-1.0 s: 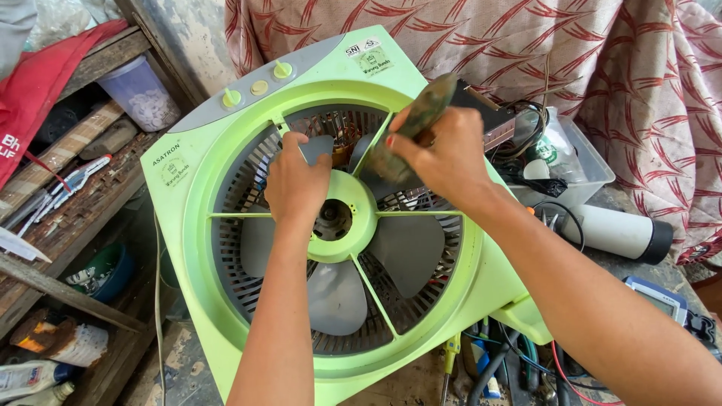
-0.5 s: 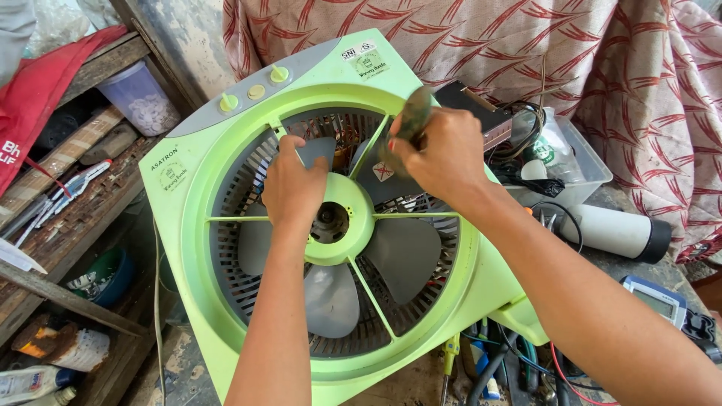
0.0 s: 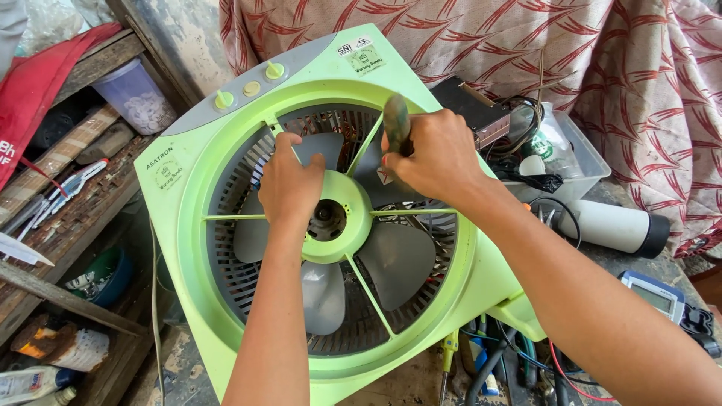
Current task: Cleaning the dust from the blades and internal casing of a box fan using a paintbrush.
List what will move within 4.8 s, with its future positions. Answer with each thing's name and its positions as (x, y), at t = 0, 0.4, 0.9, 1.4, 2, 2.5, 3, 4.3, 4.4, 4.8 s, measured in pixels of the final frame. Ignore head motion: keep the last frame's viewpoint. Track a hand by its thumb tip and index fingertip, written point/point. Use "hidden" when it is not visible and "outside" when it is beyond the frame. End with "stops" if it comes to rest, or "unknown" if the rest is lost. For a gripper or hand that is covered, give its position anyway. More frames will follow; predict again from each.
dark-handled paintbrush: (397, 133) (398, 136) (407, 140) (407, 125) (404, 140) (414, 117) (419, 114) (400, 160) (402, 147) (405, 124)
right hand: (385, 156)/(401, 154) (384, 155)/(398, 153) (384, 149)/(385, 143) (397, 142)/(392, 131) (397, 161)/(396, 152) (399, 124)/(396, 115) (406, 122)/(409, 113) (382, 185)/(400, 175) (379, 169)/(390, 153) (390, 132)/(393, 128)

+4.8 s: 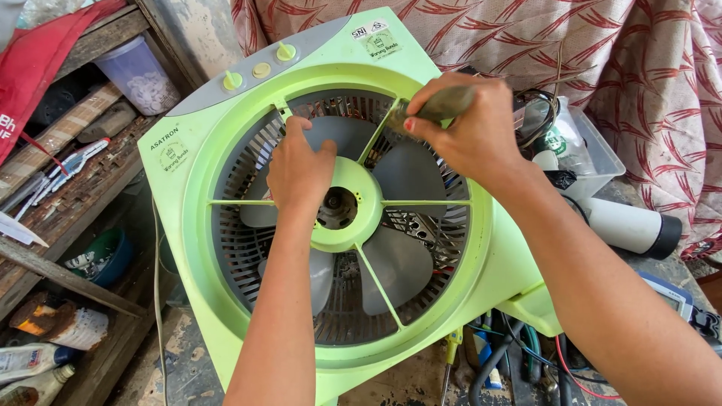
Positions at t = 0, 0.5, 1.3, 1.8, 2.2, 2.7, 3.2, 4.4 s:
green box fan: (340, 208) (340, 207) (339, 207) (335, 210) (338, 210) (337, 211) (339, 204) (313, 170)
dark-handled paintbrush: (432, 109) (444, 103) (448, 122) (572, 243) outside (620, 303) stops
left hand: (324, 144)/(309, 129) (323, 145)/(309, 130) (323, 149)/(308, 133) (324, 146)/(308, 132) (243, 193)/(227, 166) (201, 240)/(179, 241) (219, 248)/(207, 241) (176, 227)/(103, 187)
right hand: (407, 120)/(412, 116) (416, 113)/(418, 96) (424, 149)/(429, 138) (517, 249)/(523, 236) (697, 198)/(697, 200) (589, 204)/(604, 189) (455, 161)/(489, 135) (468, 146)/(469, 124)

